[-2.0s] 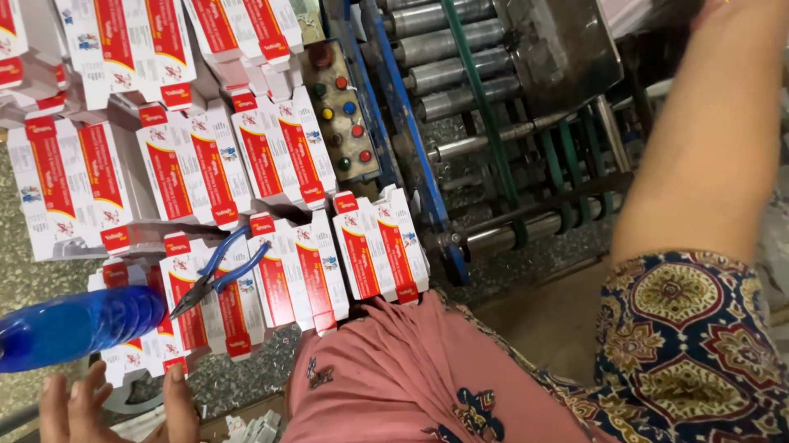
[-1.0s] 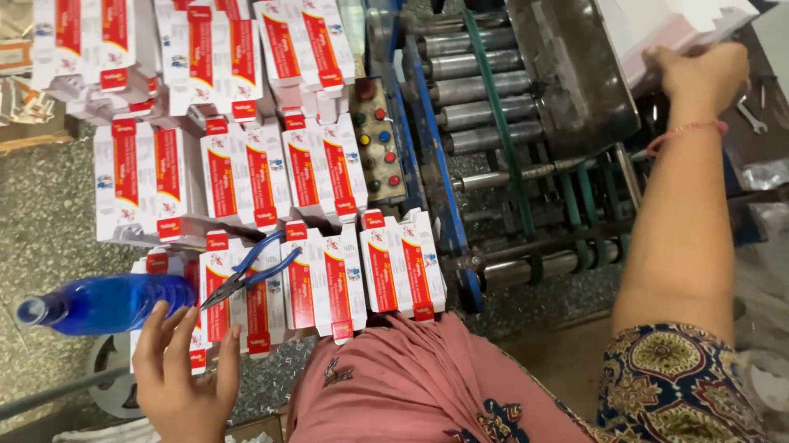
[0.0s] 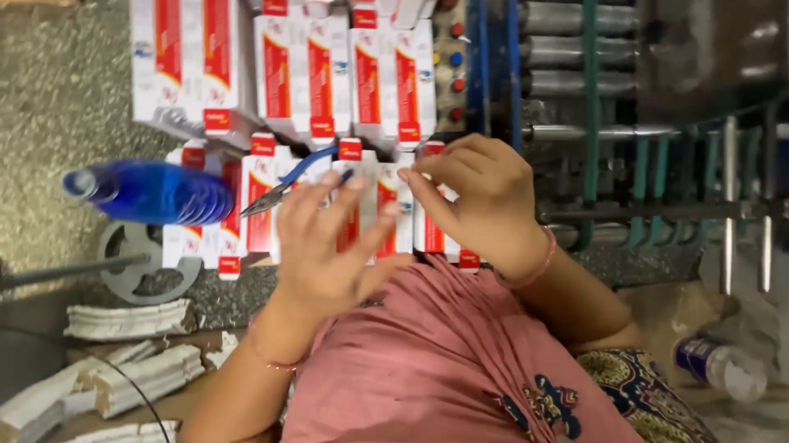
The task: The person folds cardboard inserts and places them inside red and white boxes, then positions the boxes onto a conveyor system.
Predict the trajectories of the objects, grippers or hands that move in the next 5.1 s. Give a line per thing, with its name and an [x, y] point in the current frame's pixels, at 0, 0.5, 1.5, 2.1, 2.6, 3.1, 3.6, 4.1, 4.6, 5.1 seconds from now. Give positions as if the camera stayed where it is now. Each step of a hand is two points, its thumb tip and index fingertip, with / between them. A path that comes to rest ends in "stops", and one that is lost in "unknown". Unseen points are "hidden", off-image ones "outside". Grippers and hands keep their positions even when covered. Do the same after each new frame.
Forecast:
stack of flat red and white cartons: outside outside outside outside outside outside outside outside outside [440, 10]
left hand: [408, 255]/[390, 208] [445, 290]/[451, 245] [335, 209]/[284, 164] [397, 130]/[376, 104] [366, 185]/[354, 155] [334, 201]/[325, 176] [325, 196]/[329, 175] [335, 182]/[351, 167] outside/[383, 3] [413, 48]/[374, 15]
right hand: [405, 176]/[419, 169] [371, 224]/[379, 205] [436, 101]/[436, 92] [475, 23]/[480, 23] outside [424, 21]/outside [433, 34]/outside [495, 29]/[477, 40] [444, 31]/[443, 45] [467, 92]/[466, 47]

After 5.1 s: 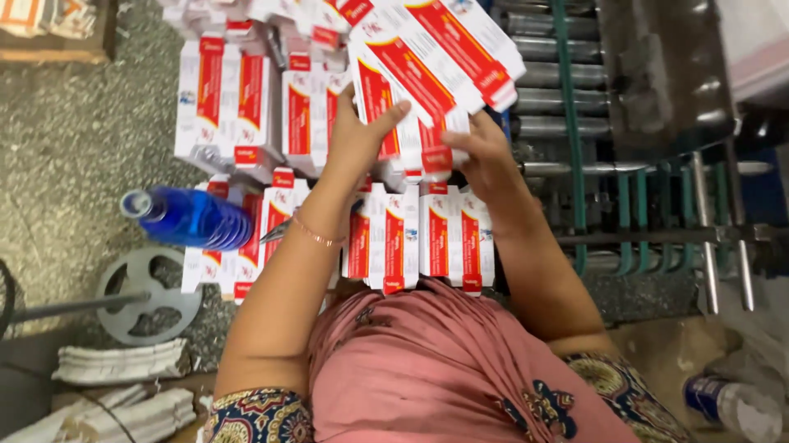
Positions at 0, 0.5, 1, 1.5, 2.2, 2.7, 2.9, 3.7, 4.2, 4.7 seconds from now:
stack of flat red and white cartons: [425, 76] [330, 205] [277, 268] [256, 287] [299, 258] [328, 267] [304, 280] [361, 232] [364, 251] [356, 251]
left hand: [404, 105]/[369, 81] [350, 236]/[321, 204] [356, 271]/[329, 241] [346, 294]/[263, 232] [384, 291]/[336, 215] [377, 268]/[337, 232] [368, 274]/[339, 240] [264, 244]/[317, 217] [331, 266]/[353, 233] [367, 268]/[361, 249]
right hand: [451, 138]/[447, 103] [485, 159]/[394, 176] [387, 247]/[379, 223] [400, 263]/[383, 208] [420, 278]/[435, 174] [404, 259]/[419, 206] [424, 280]/[458, 190] [446, 220]/[412, 196] [453, 241]/[431, 195] [418, 259]/[412, 254]

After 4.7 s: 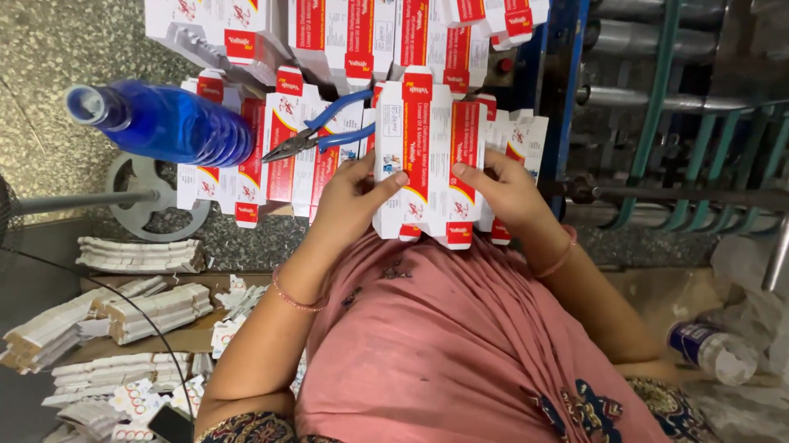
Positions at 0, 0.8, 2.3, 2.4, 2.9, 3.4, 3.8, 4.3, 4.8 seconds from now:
stack of flat red and white cartons: [428, 158] [411, 155] [463, 207] [466, 200] [475, 196] [472, 144] [453, 152] [464, 135] [424, 122]
left hand: [402, 176]/[395, 151] [379, 161]/[366, 129] [432, 205]/[395, 134] [433, 200]/[408, 149] [443, 207]/[418, 145] [440, 216]/[409, 154] [432, 193]/[411, 147] [410, 152]/[426, 122] [376, 140]/[402, 116]
right hand: [460, 170]/[451, 164] [462, 173]/[453, 138] [449, 201]/[499, 141] [452, 203]/[489, 155] [454, 199]/[482, 156] [461, 222]/[473, 180] [477, 201]/[477, 148] [623, 168]/[524, 119] [559, 261]/[616, 140]

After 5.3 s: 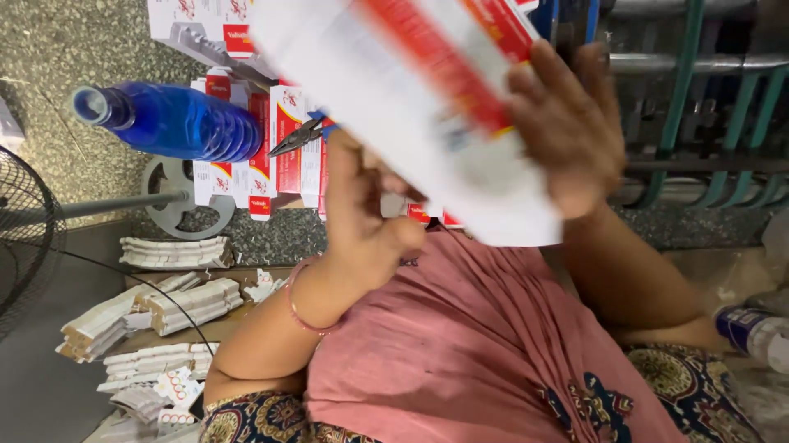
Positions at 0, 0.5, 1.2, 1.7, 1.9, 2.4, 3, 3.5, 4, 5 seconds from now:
stack of flat red and white cartons: [425, 105] [444, 156] [335, 202] [322, 259] [304, 260] [348, 210] [361, 160] [374, 170] [360, 168] [266, 193]
blue-handled pliers: [306, 132] [306, 132] [306, 132] [308, 126] [304, 131] [385, 13] [526, 111] [463, 196] [417, 198] [434, 85]
left hand: [422, 223]/[372, 124] [444, 199]/[409, 82] [319, 219]/[263, 199] [232, 255]/[222, 256] [228, 263]/[214, 269] [323, 258]/[266, 202] [337, 202]/[287, 152] [357, 205]/[304, 156] [350, 199]/[286, 161] [265, 213]/[216, 160]
right hand: [487, 133]/[492, 101] [459, 188]/[460, 147] [431, 133]/[428, 98] [371, 118]/[363, 104] [349, 98]/[347, 95] [476, 41]/[461, 45] [582, 202]/[558, 220] [529, 221]/[514, 209] [497, 227]/[486, 211] [470, 143]/[460, 131]

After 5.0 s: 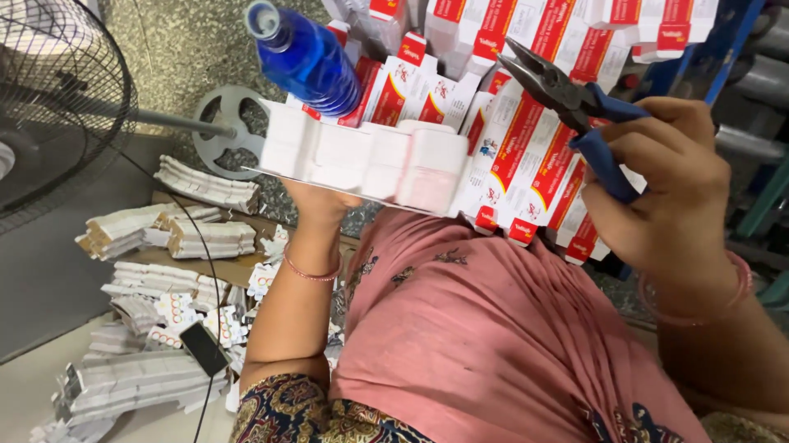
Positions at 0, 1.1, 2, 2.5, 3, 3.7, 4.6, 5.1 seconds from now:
stack of flat red and white cartons: [364, 160] [388, 186] [400, 151] [403, 139] [404, 148] [371, 159] outside outside
blue-handled pliers: [579, 108] [404, 97] stops
left hand: [362, 178]/[324, 114] [365, 199]/[311, 165] [381, 185]/[332, 141] [382, 191]/[324, 119] [388, 184]/[332, 132] [357, 185]/[326, 146] [390, 126]/[385, 97] [389, 136]/[382, 109]
right hand: [596, 172]/[593, 158] [465, 99]/[455, 70] [435, 170]/[439, 135] [439, 179]/[450, 109] [439, 167]/[459, 96] [441, 181]/[457, 123] outside outside

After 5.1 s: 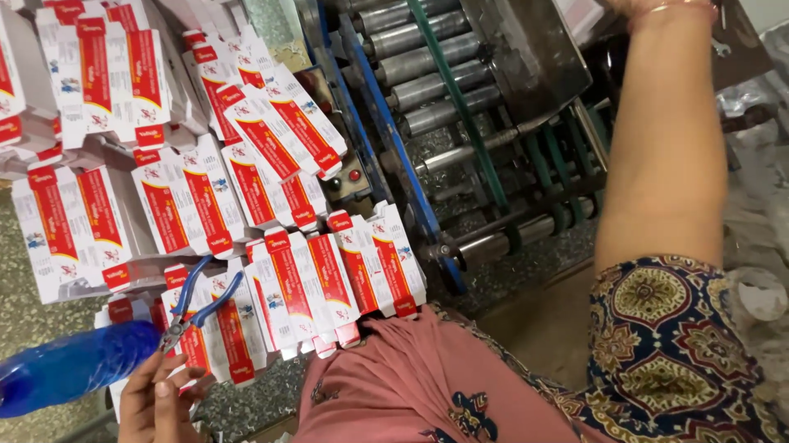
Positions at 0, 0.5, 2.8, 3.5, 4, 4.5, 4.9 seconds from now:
stack of flat red and white cartons: [284, 129] [284, 129] [284, 129] [265, 123] [319, 113] [214, 276] [277, 309]
left hand: [162, 383]/[153, 361] [177, 362]/[167, 343] [181, 363]/[173, 343] [192, 376]/[181, 356] [232, 339]/[224, 322] [232, 293]/[195, 285] [277, 320]/[243, 312]
right hand: outside [640, 8]/outside unknown

